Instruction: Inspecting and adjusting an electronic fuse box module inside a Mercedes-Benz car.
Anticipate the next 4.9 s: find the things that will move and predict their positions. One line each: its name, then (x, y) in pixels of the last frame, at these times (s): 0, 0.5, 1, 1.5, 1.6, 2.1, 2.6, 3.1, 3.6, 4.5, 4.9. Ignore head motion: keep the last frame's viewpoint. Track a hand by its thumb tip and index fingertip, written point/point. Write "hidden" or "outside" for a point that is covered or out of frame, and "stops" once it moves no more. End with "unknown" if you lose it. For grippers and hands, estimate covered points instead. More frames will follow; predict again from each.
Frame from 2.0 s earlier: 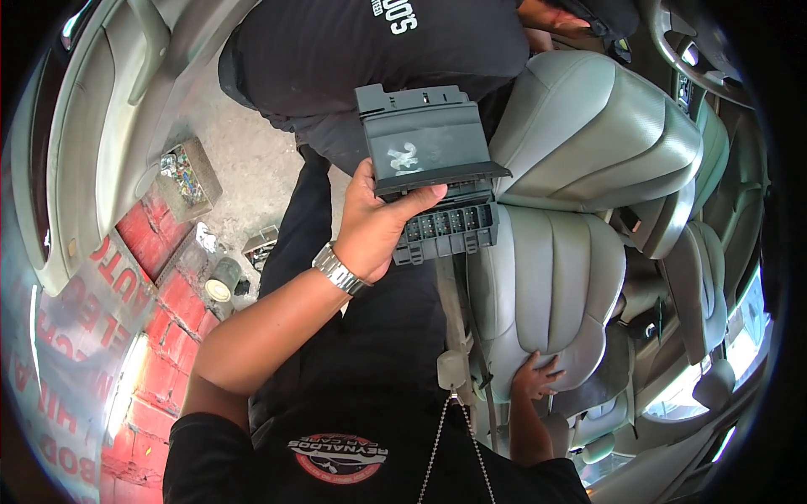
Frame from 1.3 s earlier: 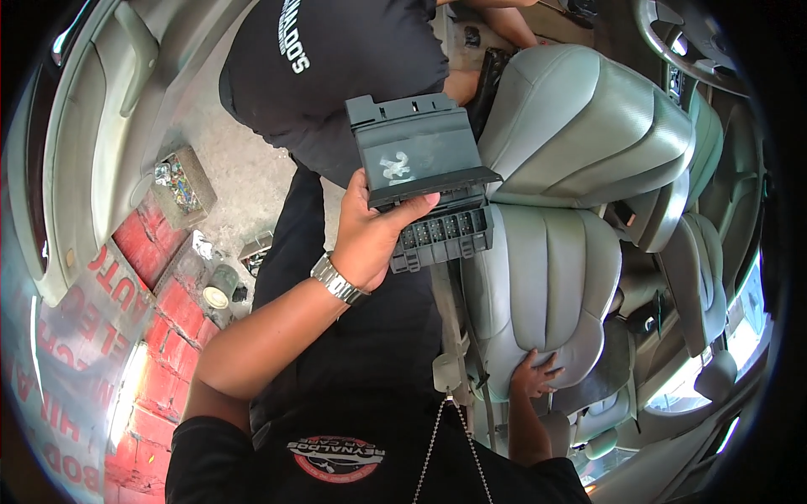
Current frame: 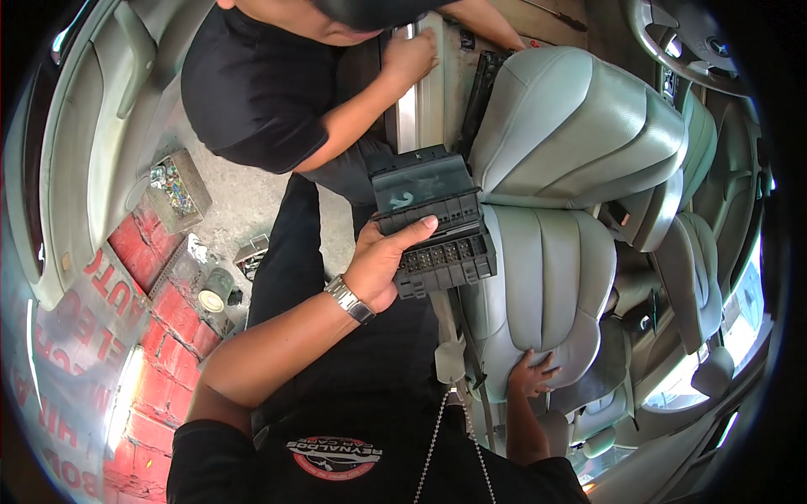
black plastic fuse box module: (432, 220) (441, 214) (451, 216) (444, 215) (442, 212) (422, 205) (423, 204) (414, 201) (405, 210) (405, 217) (410, 231)
left hand: (432, 223)/(426, 214) (417, 216)/(418, 213) (417, 212)/(428, 206) (397, 210)/(418, 198) (387, 206)/(409, 196) (416, 206)/(412, 192) (403, 208)/(398, 195) (419, 216)/(400, 192) (409, 221)/(396, 200) (406, 225)/(401, 207) (412, 241)/(413, 222)

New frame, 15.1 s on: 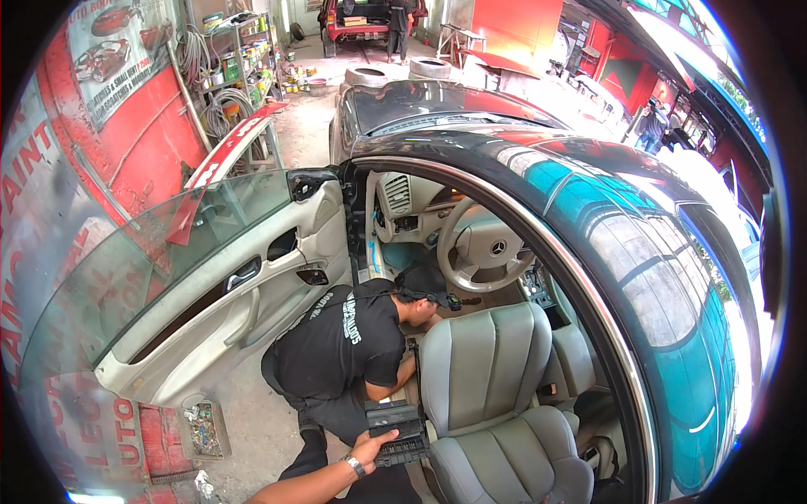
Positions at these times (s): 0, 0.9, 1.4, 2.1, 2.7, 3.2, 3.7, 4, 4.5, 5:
black plastic fuse box module: (397, 431) (397, 431) (398, 431) (397, 431) (397, 430) (396, 430) (397, 429) (398, 430) (397, 434) (412, 423)
left hand: (397, 434)/(395, 430) (397, 433)/(396, 429) (397, 434)/(396, 430) (397, 433)/(396, 430) (397, 434)/(396, 430) (397, 434)/(396, 430) (398, 432)/(396, 428) (397, 432)/(395, 428) (398, 433)/(394, 430) (413, 425)/(407, 420)
right hand: (522, 499)/(548, 493) (519, 501)/(545, 497) (522, 500)/(550, 498) (521, 500)/(548, 497) (521, 499)/(548, 495) (522, 499)/(549, 495) (521, 499)/(548, 497) (521, 501)/(547, 497) outside/(549, 498) outside

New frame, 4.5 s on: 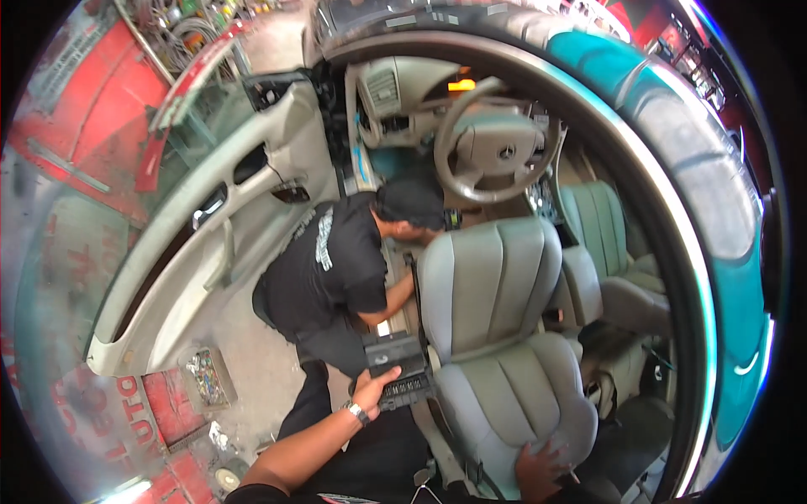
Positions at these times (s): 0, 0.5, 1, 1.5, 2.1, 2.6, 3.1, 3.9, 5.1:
black plastic fuse box module: (398, 369) (414, 354) (435, 356) (432, 375) (434, 373) (424, 361) (403, 366) (409, 356) (412, 354)
left hand: (399, 369)/(395, 364) (415, 357)/(409, 350) (425, 374)/(427, 349) (422, 386)/(422, 369) (423, 388)/(422, 365) (411, 373)/(417, 354) (403, 368)/(394, 363) (409, 360)/(395, 349) (413, 358)/(400, 346)
right hand: (526, 450)/(554, 439) (535, 458)/(561, 448) (552, 465)/(573, 453) (557, 472)/(579, 457) (551, 418)/(579, 423) (539, 417)/(570, 413) unknown

